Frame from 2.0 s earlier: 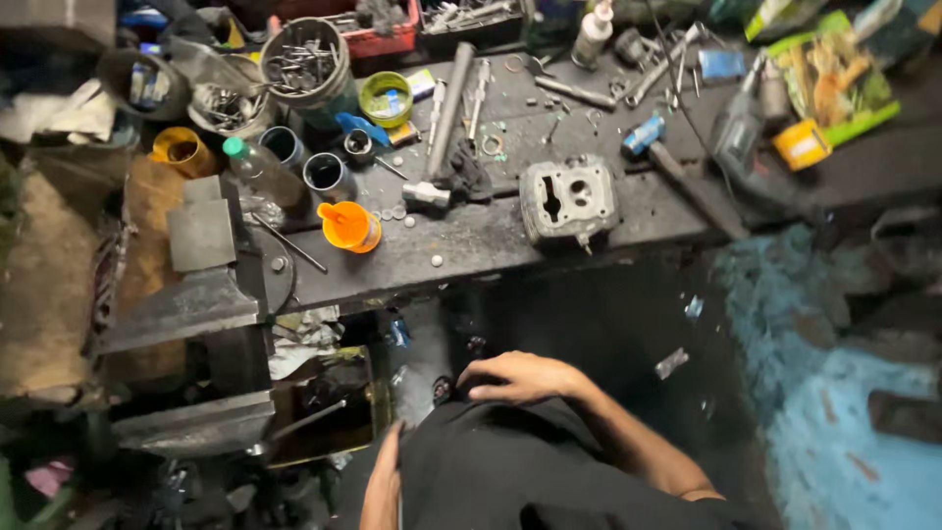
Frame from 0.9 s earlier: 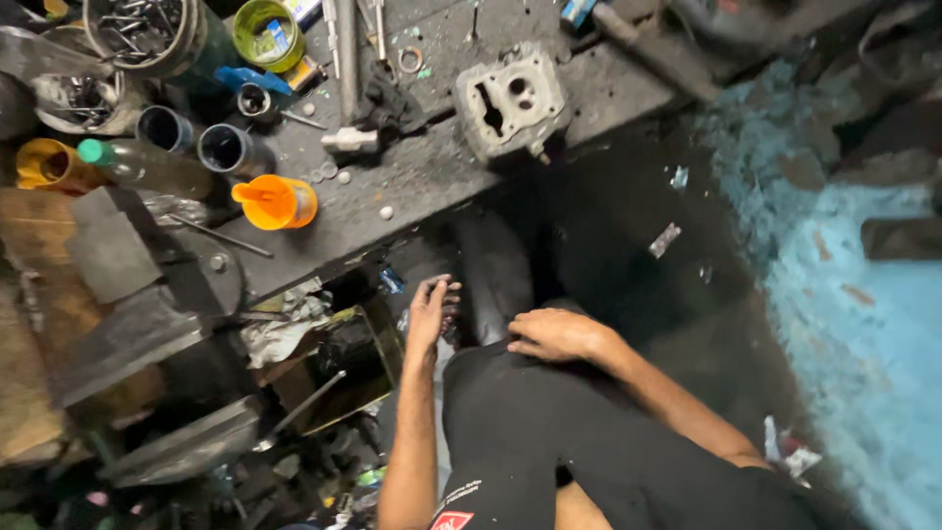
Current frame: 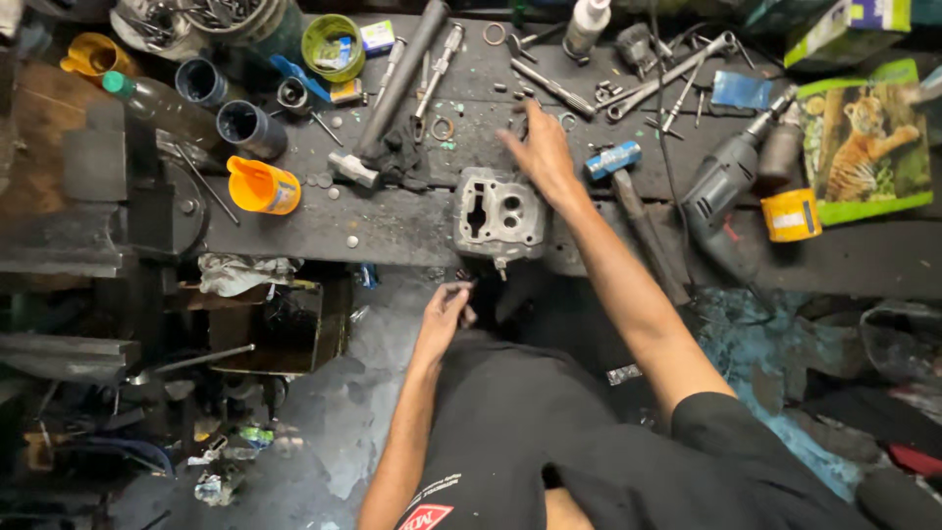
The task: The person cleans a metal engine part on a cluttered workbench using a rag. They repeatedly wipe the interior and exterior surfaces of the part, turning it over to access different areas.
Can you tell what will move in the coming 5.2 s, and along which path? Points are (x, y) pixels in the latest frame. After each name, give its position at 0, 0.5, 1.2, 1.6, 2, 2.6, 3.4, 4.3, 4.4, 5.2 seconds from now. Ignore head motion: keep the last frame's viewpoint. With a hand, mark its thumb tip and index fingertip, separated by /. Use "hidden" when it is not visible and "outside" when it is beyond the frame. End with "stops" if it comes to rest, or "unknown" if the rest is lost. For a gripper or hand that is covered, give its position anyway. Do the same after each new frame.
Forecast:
grey metal cylinder head: (500, 215) (500, 215) (500, 215) (500, 215) (500, 215) (500, 215) (500, 215) (500, 215) (500, 215) (511, 197)
dark greasy rag: (397, 156) (397, 156) (397, 156) (426, 152) (480, 222) (506, 221) (412, 125) (393, 116) stops
thin steel engine valve: (523, 128) (477, 213) (581, 149) (577, 190) (481, 198) (499, 200) (565, 203) (525, 215) (523, 216) (520, 180)
left hand: (465, 293)/(471, 286) (438, 199)/(457, 196) (398, 152)/(381, 139) (407, 165)/(402, 162) (449, 210)/(454, 191) (506, 214)/(513, 206) (383, 124)/(395, 105) (518, 280)/(450, 234) (516, 281)/(459, 251) (537, 241)/(541, 245)
right hand: (503, 125)/(519, 113) (459, 226)/(466, 220) (587, 167)/(593, 151) (581, 199)/(589, 189) (505, 225)/(499, 215) (539, 214)/(517, 213) (596, 220)/(604, 213) (527, 194)/(541, 188) (524, 198)/(538, 191) (538, 194)/(519, 162)

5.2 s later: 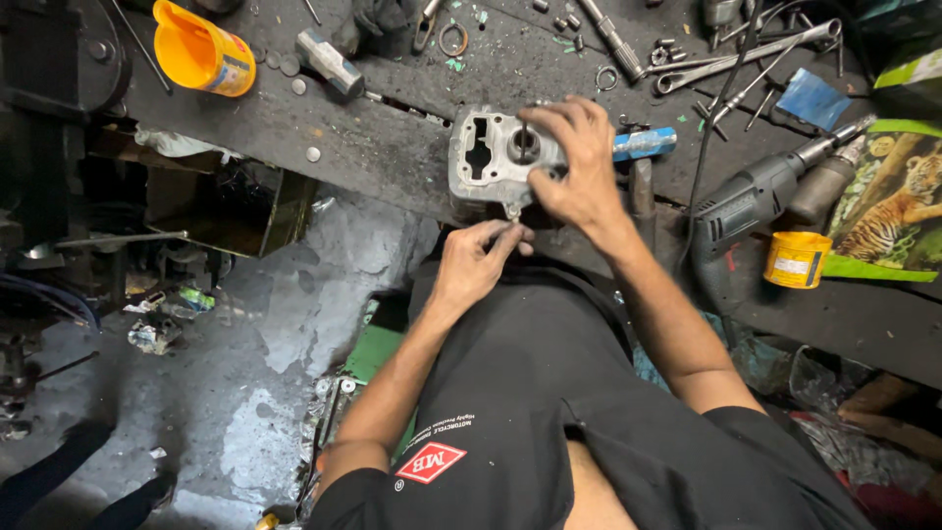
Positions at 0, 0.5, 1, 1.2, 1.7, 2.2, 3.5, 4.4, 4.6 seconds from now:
grey metal cylinder head: (508, 159) (531, 119) (536, 110) (535, 109) (532, 106) (530, 106) (529, 103) (523, 115) (520, 113)
left hand: (520, 229)/(524, 231) (535, 102)/(519, 64) (536, 93)/(529, 65) (535, 95)/(529, 64) (498, 148)/(517, 60) (509, 143)/(518, 64) (515, 161)/(514, 66) (512, 168)/(516, 82) (507, 158)/(509, 75)
right hand: (539, 172)/(528, 126) (554, 65)/(541, 55) (552, 53)/(544, 66) (553, 54)/(541, 65) (560, 57)/(536, 44) (561, 63)/(528, 43) (548, 58)/(519, 38) (551, 71)/(522, 51) (548, 65)/(516, 40)

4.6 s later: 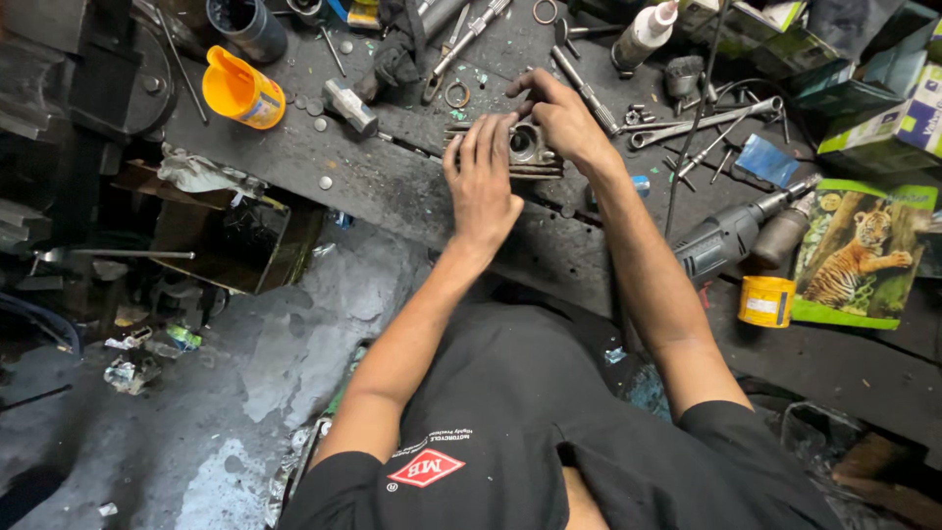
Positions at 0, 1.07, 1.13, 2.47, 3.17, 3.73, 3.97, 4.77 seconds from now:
left hand: (500, 188)/(503, 114) (493, 192)/(492, 122) (494, 191)/(490, 122) (480, 204)/(489, 120) (491, 184)/(489, 113) (489, 190)/(488, 120) (490, 192)/(489, 119) (490, 197)/(490, 115)
right hand: (537, 114)/(511, 93) (526, 119)/(499, 109) (527, 119)/(500, 107) (527, 114)/(506, 111) (520, 117)/(503, 109) (506, 119)/(512, 118) (498, 111)/(516, 100) (519, 110)/(511, 104)

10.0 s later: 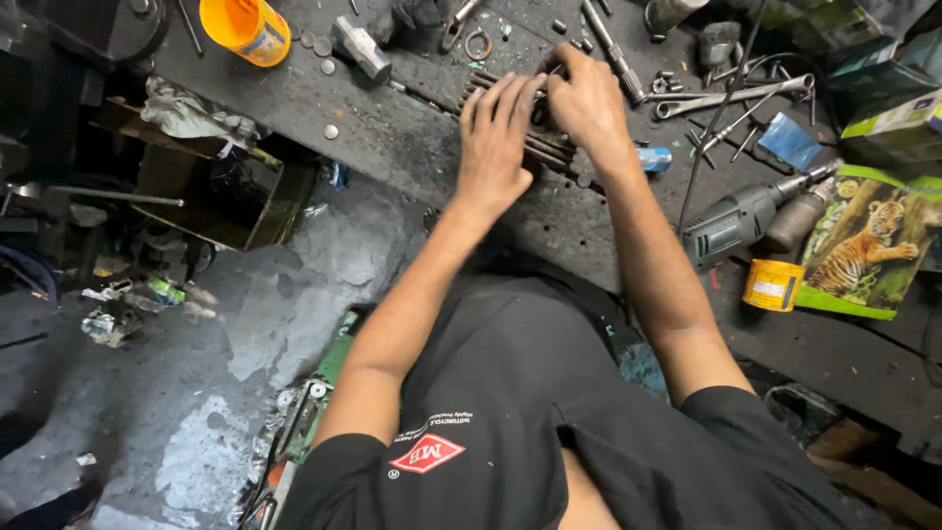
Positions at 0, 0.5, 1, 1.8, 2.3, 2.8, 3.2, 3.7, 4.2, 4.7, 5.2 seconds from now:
grey metal cylinder head: (533, 125) (528, 127) (527, 130) (457, 198) (454, 203) (461, 204) (506, 135) (513, 137) (513, 128) stops
thin steel engine valve: hidden hidden hidden hidden hidden hidden (685, 174) (651, 204) (570, 193) (534, 178) (529, 175)
left hand: (521, 162)/(538, 73) (513, 161)/(536, 73) (515, 164)/(539, 78) (453, 234)/(443, 215) (450, 244)/(434, 219) (445, 237)/(433, 213) (492, 205)/(491, 150) (521, 203)/(502, 108) (529, 197)/(492, 97) stops
right hand: (556, 74)/(550, 62) (551, 78)/(551, 68) (553, 77)/(552, 71) (474, 222)/(471, 200) (458, 234)/(452, 207) (774, 82)/(785, 58) (711, 162)/(716, 156) (672, 193)/(676, 186) (590, 200)/(585, 202) (555, 186)/(550, 191) (546, 186)/(544, 190)

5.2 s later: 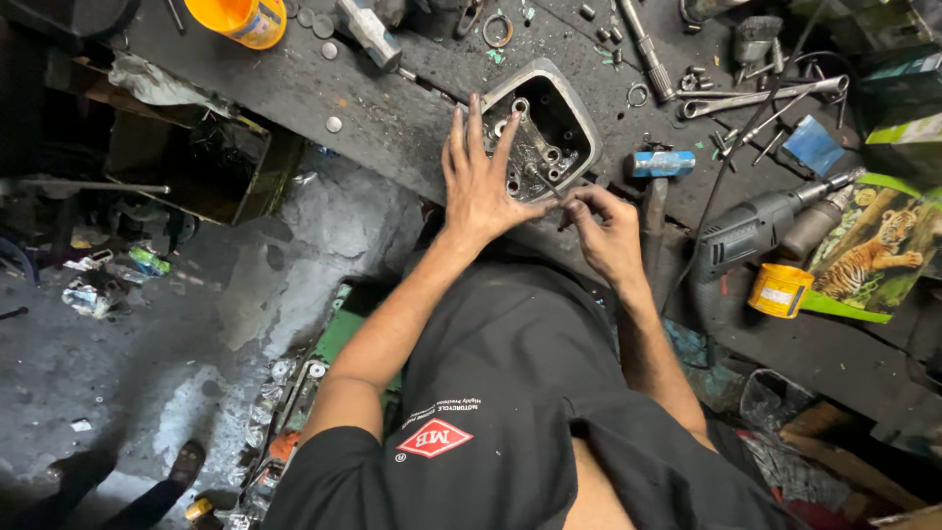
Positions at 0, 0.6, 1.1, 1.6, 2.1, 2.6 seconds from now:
right hand: (568, 201)/(565, 204) (568, 200)/(565, 199) (554, 206)/(552, 202) (566, 198)/(564, 197) (564, 196)/(561, 195) (542, 190)/(540, 180)

